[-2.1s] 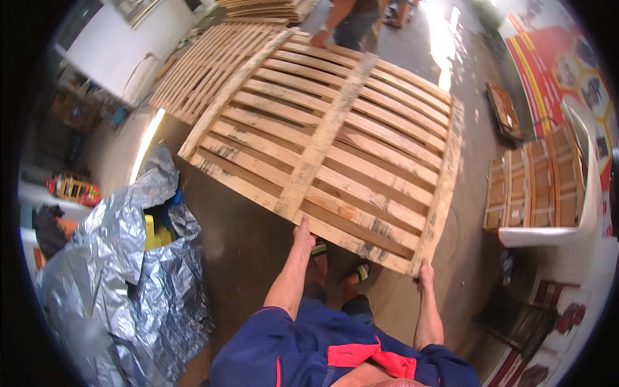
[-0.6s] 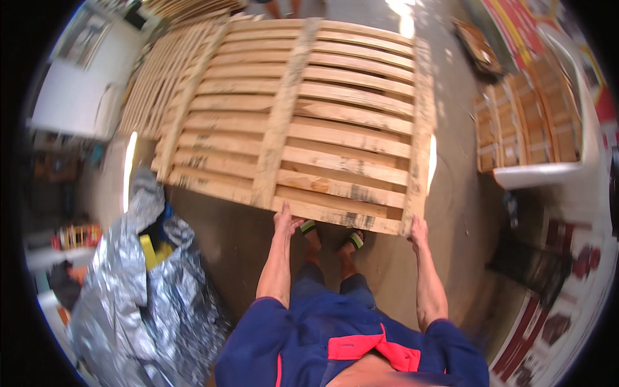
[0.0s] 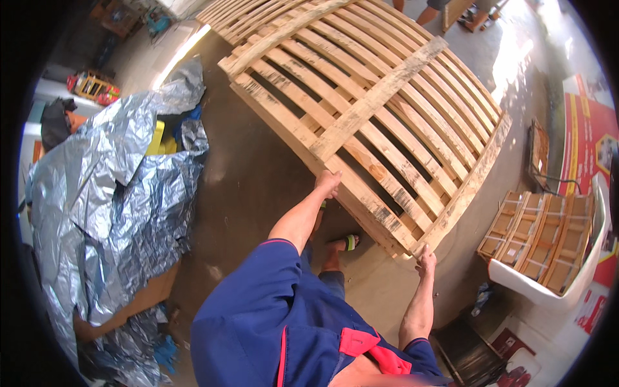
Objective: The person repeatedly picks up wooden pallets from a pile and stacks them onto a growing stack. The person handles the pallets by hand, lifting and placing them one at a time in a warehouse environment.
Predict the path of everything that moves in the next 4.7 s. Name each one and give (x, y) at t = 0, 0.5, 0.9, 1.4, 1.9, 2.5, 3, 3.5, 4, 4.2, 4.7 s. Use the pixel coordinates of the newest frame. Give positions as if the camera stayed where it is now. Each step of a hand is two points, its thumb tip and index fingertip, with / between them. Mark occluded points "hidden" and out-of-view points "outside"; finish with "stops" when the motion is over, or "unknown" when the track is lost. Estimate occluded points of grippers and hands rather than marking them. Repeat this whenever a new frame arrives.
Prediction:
wooden slatted pallet with dark stains: (379, 99) (394, 87) stops
light wooden slatted pallet: (242, 15) (242, 15) (242, 15) (242, 15) (242, 15) (242, 15) (242, 15) (242, 15) (242, 15) outside outside
left hand: (342, 170)/(337, 182) (279, 195)/(276, 203) (260, 191)/(261, 197) (252, 243)/(255, 249) (216, 190)/(220, 195) (206, 173)/(207, 182) (198, 108)/(199, 116) (203, 57)/(204, 65) (213, 51)/(214, 65) (214, 38)/(219, 47) (228, 28)/(235, 33)
right hand: (427, 244)/(422, 252) (415, 248)/(417, 252) (399, 202)/(401, 208) (379, 199)/(385, 208) (311, 141)/(320, 143) (265, 94)/(274, 96) (301, 106)/(305, 118) (267, 81)/(269, 89) (243, 71)/(241, 84) (246, 66)/(243, 77) (233, 39)/(240, 48)

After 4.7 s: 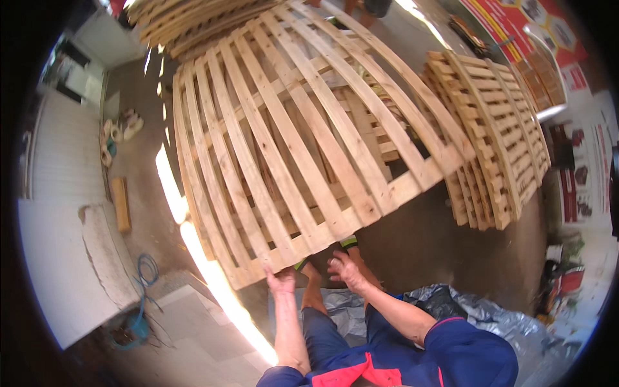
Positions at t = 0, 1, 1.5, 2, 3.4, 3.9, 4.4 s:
light wooden slatted pallet: (290, 126) (431, 72) (448, 61) (487, 88) (507, 113) (512, 124) (508, 129)
left hand: (261, 266)/(272, 257) (360, 181)/(346, 170) (376, 141)/(376, 141) (437, 140)/(431, 137) (482, 176)/(478, 177) (480, 177)/(474, 178) (480, 188)/(473, 191)
right hand: (332, 260)/(334, 254) (415, 203)/(411, 206) (502, 194)/(494, 194) (522, 168)/(513, 177) (511, 158)/(509, 157) (520, 157)/(519, 155) (516, 161)/(515, 155)

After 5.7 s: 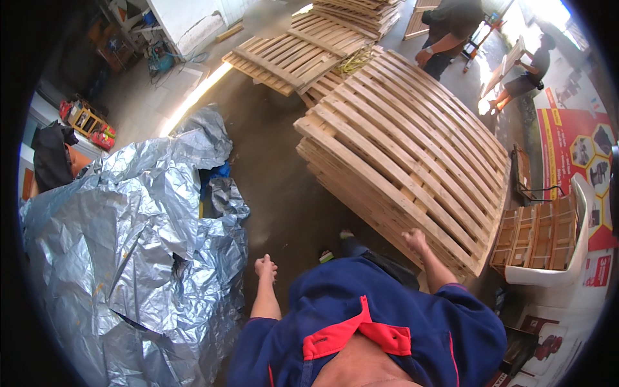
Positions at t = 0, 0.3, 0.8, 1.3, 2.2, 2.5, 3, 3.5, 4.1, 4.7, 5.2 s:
wooden slatted pallet with grey crossbars: (300, 48) (300, 48) (300, 48) (300, 48) (303, 43) (319, 31) (337, 32) (317, 7) (368, 27) (403, 24) (398, 75)
left hand: (267, 255)/(268, 259) (270, 269)/(272, 275) (225, 211)/(227, 216) (187, 172)/(189, 179) (176, 180)/(175, 189) (198, 129)/(197, 139) (248, 48)/(251, 62) (243, 61)/(244, 75) (277, 58)/(280, 65) (329, 72)/(333, 87) (341, 108)/(351, 121)
right hand: (404, 234)/(407, 236) (384, 186)/(386, 187) (291, 135)/(296, 133) (305, 143)/(312, 147) (281, 101)/(288, 94) (284, 95)/(289, 88) (293, 68)/(298, 64) (305, 74)/(308, 69) (335, 40)/(350, 37) (329, 65)/(343, 76) (383, 154)/(391, 158)

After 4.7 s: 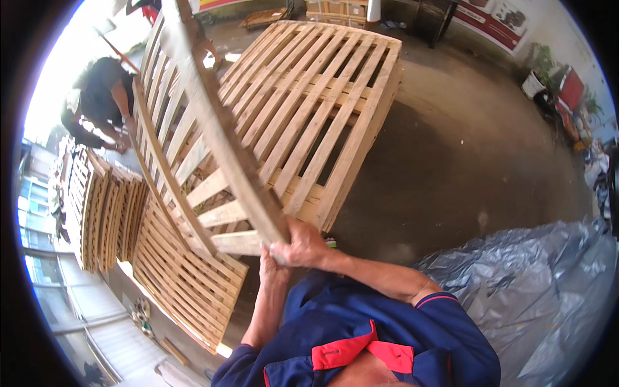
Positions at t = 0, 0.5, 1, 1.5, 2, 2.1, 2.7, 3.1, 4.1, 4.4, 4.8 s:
wooden slatted pallet with grey crossbars: (182, 155) (257, 159) (275, 127) (299, 117) (317, 110) (319, 111) (329, 130) (326, 130) (319, 113) stops
left hand: (259, 243)/(276, 235) (297, 222)/(304, 208) (336, 172)/(340, 166) (371, 156)/(372, 158) (389, 150)/(388, 153) (391, 151)/(391, 153) (403, 136)/(406, 140) (411, 110)/(416, 116) (475, 247)/(478, 243) (471, 279)/(474, 273) (421, 340)/(427, 336)
right hand: (275, 243)/(281, 224) (387, 160)/(381, 152) (401, 97)/(399, 102) (395, 83)/(395, 89) (400, 80)/(399, 86) (401, 83)/(400, 88) (408, 77)/(408, 82) (403, 65)/(404, 68) (348, 169)/(345, 169) (338, 274)/(332, 271) (344, 232)/(343, 223)

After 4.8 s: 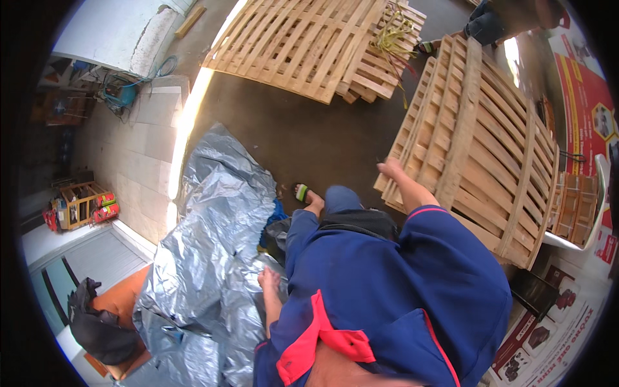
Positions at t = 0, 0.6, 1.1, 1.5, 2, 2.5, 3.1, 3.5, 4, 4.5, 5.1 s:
light wooden slatted pallet: (295, 39) (295, 39) (302, 35) (308, 19) (350, 9) outside (450, 5) outside (489, 61) (520, 123) (499, 135)
left hand: (264, 263)/(269, 268) (230, 148)/(237, 158) (229, 111)/(237, 121) (235, 97)/(244, 100) (255, 69)/(269, 75) (288, 38)/(307, 46) (314, 37)/(313, 60) (353, 30)/(357, 41) (408, 90)/(410, 96) (459, 163)/(459, 165) (459, 186)/(456, 184)
right hand: (380, 167)/(386, 165) (362, 156)/(366, 163) (351, 148)/(345, 160) (358, 135)/(351, 139) (234, 118)/(252, 118) (259, 54)/(269, 63) (370, 58)/(377, 71) (454, 71)/(454, 81) (473, 173)/(469, 170) (498, 210)/(499, 209) (474, 291)/(468, 295)

